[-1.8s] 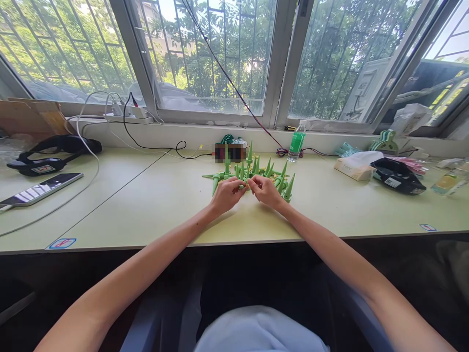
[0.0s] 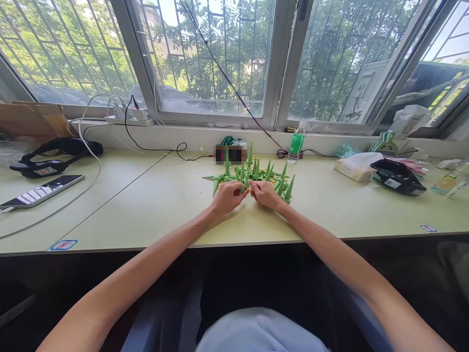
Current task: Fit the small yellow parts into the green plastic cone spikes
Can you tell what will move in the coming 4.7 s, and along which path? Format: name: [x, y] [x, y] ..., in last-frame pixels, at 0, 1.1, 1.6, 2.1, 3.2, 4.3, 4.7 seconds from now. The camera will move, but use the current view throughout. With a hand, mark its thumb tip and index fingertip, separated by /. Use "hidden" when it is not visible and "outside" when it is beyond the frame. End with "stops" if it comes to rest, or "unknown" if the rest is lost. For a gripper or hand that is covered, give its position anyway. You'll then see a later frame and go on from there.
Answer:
right hand: [248, 181]/[255, 196] [247, 184]/[254, 194] [246, 185]/[254, 197] [247, 189]/[253, 198] [246, 190]/[251, 199] [246, 188]/[253, 200] [244, 185]/[256, 198]

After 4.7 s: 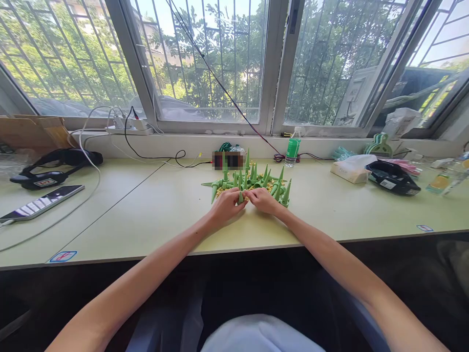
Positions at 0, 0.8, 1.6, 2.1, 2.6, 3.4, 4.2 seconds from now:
green plastic cone spike: [241, 197] [240, 199] [250, 188] [268, 155] [267, 162] [267, 168] [267, 168]
left hand: [246, 201]/[243, 205] [248, 204]/[235, 208] [248, 199]/[240, 205] [249, 203]/[237, 211] [250, 205]/[239, 213] [251, 207]/[240, 215] [251, 207]/[241, 215]
right hand: [243, 190]/[254, 203] [239, 199]/[245, 200] [249, 188]/[256, 191] [270, 148]/[271, 150] [268, 155]/[268, 157] [267, 161]/[268, 163] [265, 156]/[270, 151]

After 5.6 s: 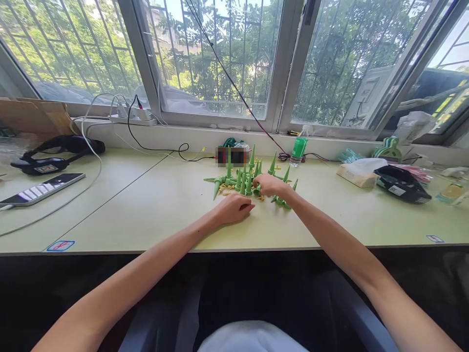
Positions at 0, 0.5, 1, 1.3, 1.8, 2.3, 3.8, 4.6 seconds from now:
green plastic cone spike: [248, 186] [248, 186] [244, 188] [245, 189] [239, 180] [246, 196] [242, 195] [244, 186]
left hand: [253, 206]/[244, 214] [246, 197]/[242, 200] [244, 194]/[243, 193] [247, 195]/[244, 192] [245, 185]/[238, 188] [248, 195]/[245, 196] [236, 191]/[237, 196] [243, 193]/[241, 192]
right hand: [264, 195]/[255, 190] [258, 199]/[253, 195] [248, 185]/[252, 188] [250, 185]/[253, 189] [253, 178]/[254, 178] [243, 188]/[247, 191] [239, 194]/[244, 197] [242, 189]/[243, 189]

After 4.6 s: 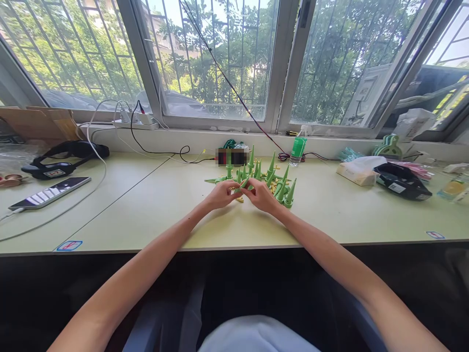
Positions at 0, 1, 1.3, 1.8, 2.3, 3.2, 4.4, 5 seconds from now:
green plastic cone spike: [243, 186] [234, 189] stops
left hand: [243, 193]/[241, 192] [239, 187]/[231, 188] [240, 187]/[231, 192] [240, 186]/[232, 193] [243, 185]/[232, 193] [244, 184]/[232, 191] [243, 184]/[232, 190] [241, 181]/[233, 189]
right hand: [242, 189]/[243, 189] [242, 200]/[237, 200] [242, 201]/[236, 200] [242, 200]/[238, 201] [245, 190]/[242, 193] [242, 192]/[240, 191] [243, 189]/[244, 193] [242, 195]/[242, 193]

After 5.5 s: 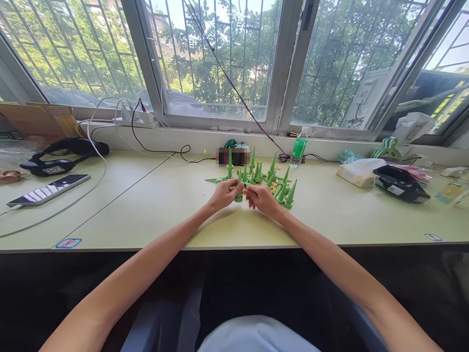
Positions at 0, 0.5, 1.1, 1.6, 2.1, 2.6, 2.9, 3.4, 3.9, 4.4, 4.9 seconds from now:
right hand: [245, 190]/[249, 200] [244, 187]/[249, 197] [245, 187]/[249, 196] [243, 193]/[242, 189] [245, 192]/[246, 198] [246, 188]/[250, 199] [244, 188]/[248, 197] [242, 193]/[244, 193] [244, 188]/[251, 199] [245, 187]/[246, 191] [243, 189]/[246, 192]

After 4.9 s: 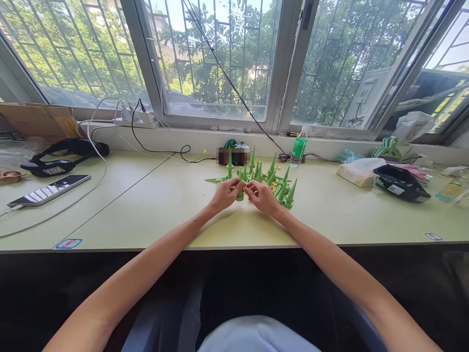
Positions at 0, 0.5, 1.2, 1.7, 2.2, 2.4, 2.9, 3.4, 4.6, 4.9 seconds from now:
left hand: [245, 183]/[233, 191] [244, 182]/[233, 191] [242, 181]/[233, 190] [241, 181]/[237, 191] [241, 181]/[238, 190] [241, 182]/[237, 190] [246, 185]/[236, 192] [248, 193]/[247, 190] [246, 189]/[243, 183] [244, 187]/[241, 182]
right hand: [244, 189]/[246, 191] [244, 194]/[246, 198] [242, 193]/[245, 195] [242, 198]/[244, 195] [243, 197]/[243, 197] [243, 195]/[244, 198] [246, 191]/[251, 200] [247, 186]/[252, 198] [246, 189]/[245, 190] [244, 193]/[242, 189]

